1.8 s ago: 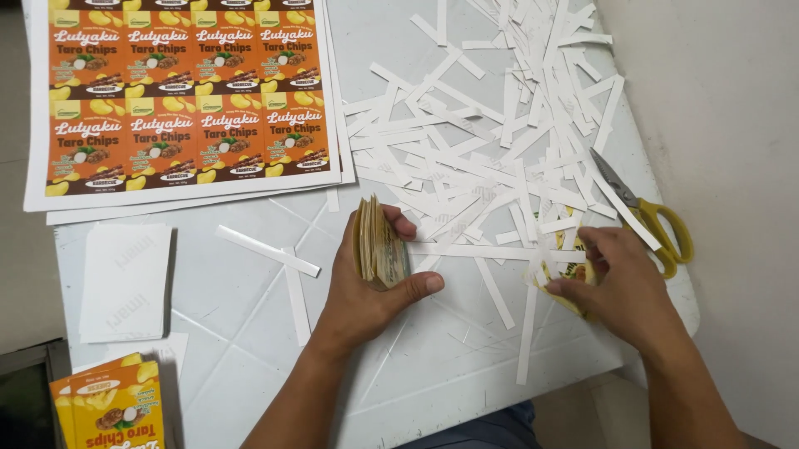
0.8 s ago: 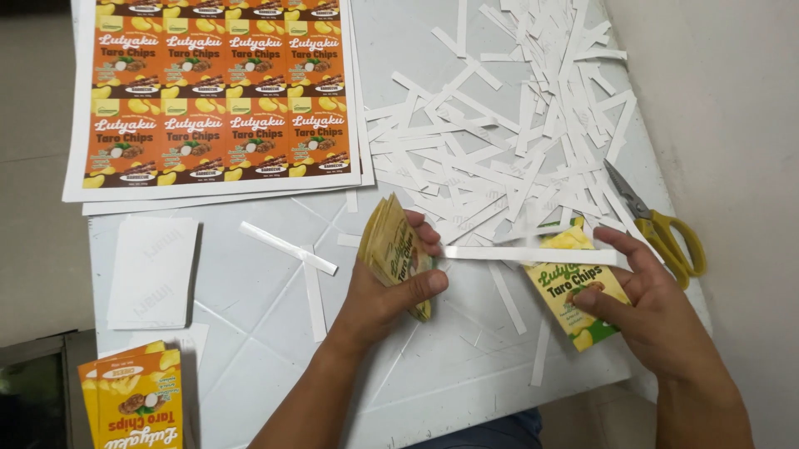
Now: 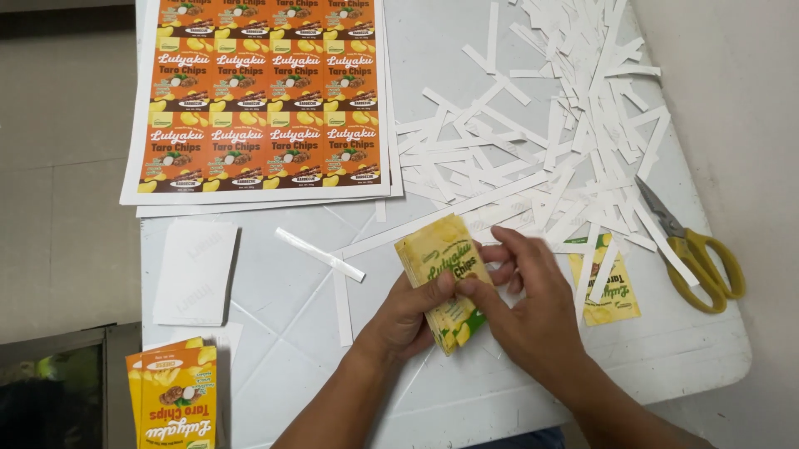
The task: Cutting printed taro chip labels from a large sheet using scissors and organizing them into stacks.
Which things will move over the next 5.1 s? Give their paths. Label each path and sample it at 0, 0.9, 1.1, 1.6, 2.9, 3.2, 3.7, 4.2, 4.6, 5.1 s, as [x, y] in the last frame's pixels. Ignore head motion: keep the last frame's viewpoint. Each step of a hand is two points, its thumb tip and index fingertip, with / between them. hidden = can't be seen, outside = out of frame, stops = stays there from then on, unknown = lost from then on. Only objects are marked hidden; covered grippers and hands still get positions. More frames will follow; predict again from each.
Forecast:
stack of yellow-green labels: [439, 277] [424, 267] [437, 278] [467, 315] [176, 261] [165, 278] [161, 279] [145, 288] [129, 301] [104, 294]
yellow-green taro chips label: [603, 279] [642, 293] [716, 320] hidden hidden hidden hidden hidden hidden hidden
stack of white-backed labels: [196, 272] [196, 272] [196, 272] [196, 272] [196, 272] [196, 272] [196, 272] [196, 272] [196, 272] [85, 274]
left hand: [451, 277]/[484, 249] [435, 257]/[453, 236] [462, 292]/[471, 249] [490, 366]/[500, 307] [98, 314]/[59, 286] [169, 329]/[114, 303] [158, 339]/[95, 304] [130, 339]/[61, 300] [94, 316]/[57, 289] [99, 315]/[84, 286]
right hand: [466, 283]/[491, 233] [688, 306]/[680, 274] [796, 310]/[760, 289] [481, 316]/[480, 253] [163, 260]/[177, 229] [174, 260]/[197, 227] [171, 267]/[204, 241] [162, 267]/[177, 237] [206, 290]/[238, 243] [129, 295]/[152, 239]

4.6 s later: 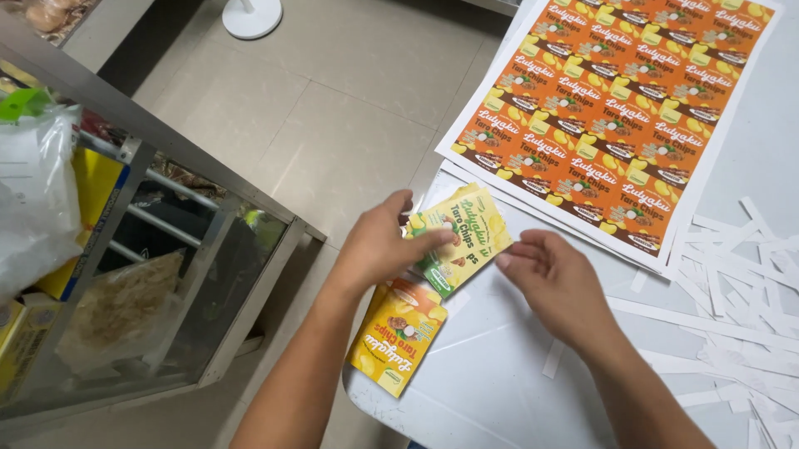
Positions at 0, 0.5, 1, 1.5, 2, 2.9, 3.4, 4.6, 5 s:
stack of yellow-green labels: [457, 238] [414, 216] [454, 224] [479, 216] [510, 227] [456, 233] [459, 231] [466, 224] [466, 224]
pile of white paper strips: [743, 312] [743, 312] [743, 312] [743, 312] [743, 312] [743, 312] [743, 312] outside outside
stack of white-backed labels: [437, 191] [387, 189] [473, 175] [440, 180] [445, 221] hidden hidden hidden hidden
left hand: [444, 237]/[406, 197] [413, 231]/[398, 201] [443, 244]/[441, 210] [432, 201]/[429, 203] [410, 264]/[418, 255] [449, 233]/[426, 207] [460, 247]/[424, 205] [574, 255]/[561, 191] [630, 311]/[637, 256]
right hand: [500, 263]/[525, 238] [447, 232]/[465, 196] [461, 246]/[465, 214] [482, 228]/[485, 209] [504, 229]/[502, 221] [460, 250]/[491, 220] [464, 289]/[491, 241] [764, 326]/outside [789, 260]/outside

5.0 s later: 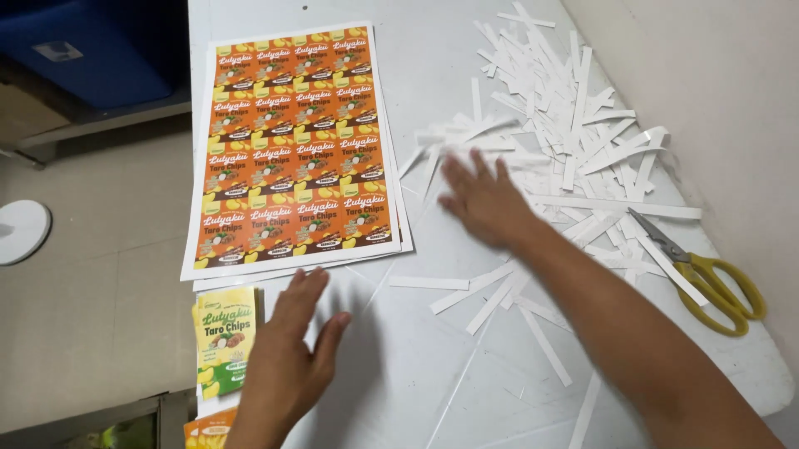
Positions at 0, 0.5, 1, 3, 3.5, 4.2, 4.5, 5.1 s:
yellow-handled scissors: [694, 268] [694, 268] [694, 268] hidden hidden [664, 323] [639, 370] [589, 438]
orange printed label sheet: [293, 143] [293, 143] [293, 143] [295, 145] [294, 137] [366, 184] [508, 269] [552, 280]
pile of white paper strips: [556, 156] [569, 144] [558, 128] [552, 149] stops
left hand: [343, 320]/[326, 275] [378, 315]/[367, 279] [418, 312]/[420, 293] [375, 270]/[365, 234] [339, 230]/[338, 231] [403, 316]/[427, 304] [349, 408]/[370, 390] [403, 351]/[400, 335]
right hand: [439, 197]/[443, 161] [482, 305]/[469, 262] [523, 174]/[519, 147] unknown

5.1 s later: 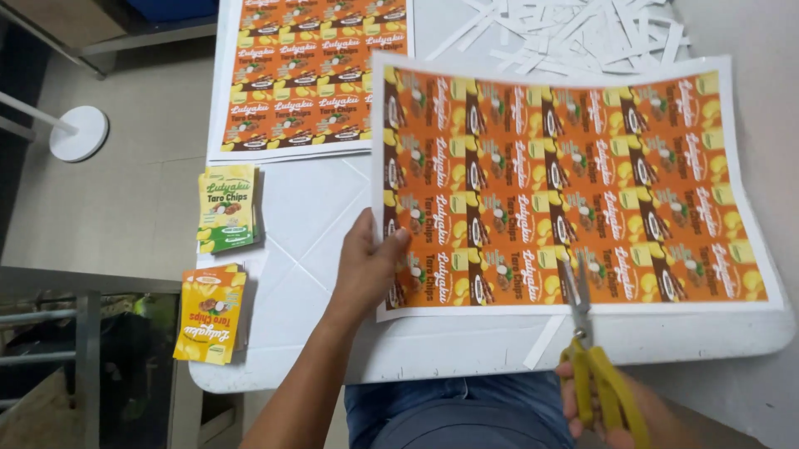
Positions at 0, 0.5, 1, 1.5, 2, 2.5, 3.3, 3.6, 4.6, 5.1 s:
yellow-handled scissors: [587, 349] [547, 313] [531, 299] [539, 285] [543, 281] [530, 275] [533, 292] [537, 296] [538, 292] [541, 299]
orange printed label sheet: [568, 190] [524, 92] [546, 113] [550, 82] [554, 73] [525, 79] [557, 74] [552, 77] [555, 69] [559, 69]
left hand: [404, 229]/[404, 217] [415, 166]/[409, 151] [410, 155]/[401, 148] [422, 149]/[411, 122] [421, 143]/[409, 118] [405, 146]/[393, 117] [409, 146]/[401, 126] stops
right hand: [608, 416]/[563, 372] [573, 354]/[535, 355] [553, 331]/[521, 339] [559, 324]/[526, 324] [557, 320]/[524, 321] [554, 321]/[512, 313] [551, 332]/[519, 329] [557, 336]/[517, 332] [546, 333]/[522, 331] [538, 351]/[526, 339]

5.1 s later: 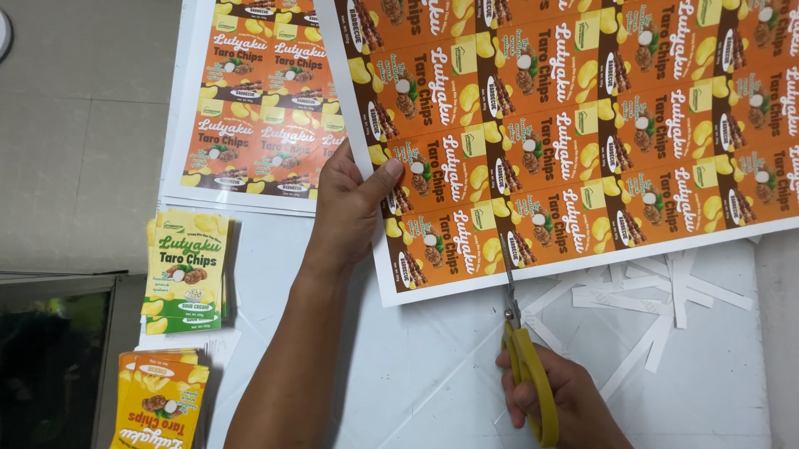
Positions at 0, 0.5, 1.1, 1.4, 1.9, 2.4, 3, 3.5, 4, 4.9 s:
yellow-handled scissors: [517, 333] [496, 345] [516, 350] [514, 353] [517, 354] [523, 338] [520, 336] [523, 328] stops
orange printed label sheet: [581, 100] [526, 165] [589, 129] [581, 124] [580, 124] [576, 137] [572, 133] [558, 144] [557, 144] [512, 154]
left hand: [399, 162]/[392, 129] [387, 143]/[384, 134] [393, 156]/[387, 135] [393, 158]/[389, 122] [396, 158]/[392, 125] [398, 168]/[394, 128] [394, 166]/[391, 125] [395, 173]/[393, 136] [396, 178]/[391, 147] [386, 183]/[379, 158]
right hand: [509, 390]/[497, 372] [490, 394]/[476, 377] [522, 402]/[499, 386] [523, 406]/[498, 390] [516, 409]/[501, 391] [532, 382]/[493, 372] [510, 382]/[495, 370] [515, 357]/[499, 364] [518, 356]/[519, 374] [517, 351]/[493, 357]

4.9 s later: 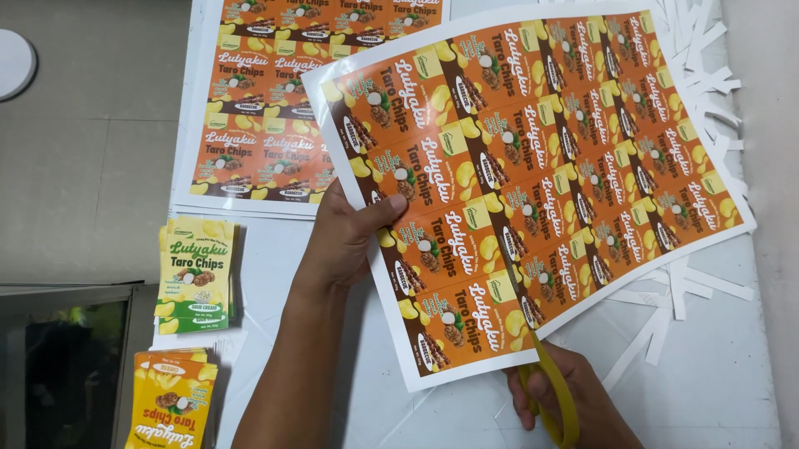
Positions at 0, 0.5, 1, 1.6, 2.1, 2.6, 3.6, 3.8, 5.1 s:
yellow-handled scissors: [538, 344] [539, 346] [502, 355] [501, 336] [500, 331] [501, 331] [524, 341] [521, 338] [514, 347]
orange printed label sheet: [537, 175] [541, 175] [570, 178] [552, 208] [550, 192] [552, 192] [562, 226] [554, 223] [553, 226]
left hand: [405, 200]/[398, 173] [410, 197]/[403, 166] [403, 186]/[392, 154] [405, 206]/[402, 173] [402, 206]/[397, 174] [403, 208]/[400, 176] [417, 264]/[425, 232] [417, 270]/[426, 232] [407, 223]/[408, 187]
right hand: [535, 375]/[507, 377] [533, 380]/[513, 381] [500, 406]/[490, 395] [499, 373]/[506, 387] [497, 374]/[511, 388] [497, 370]/[494, 382] [522, 371]/[505, 394] [510, 369]/[502, 386] [501, 376]/[477, 368]

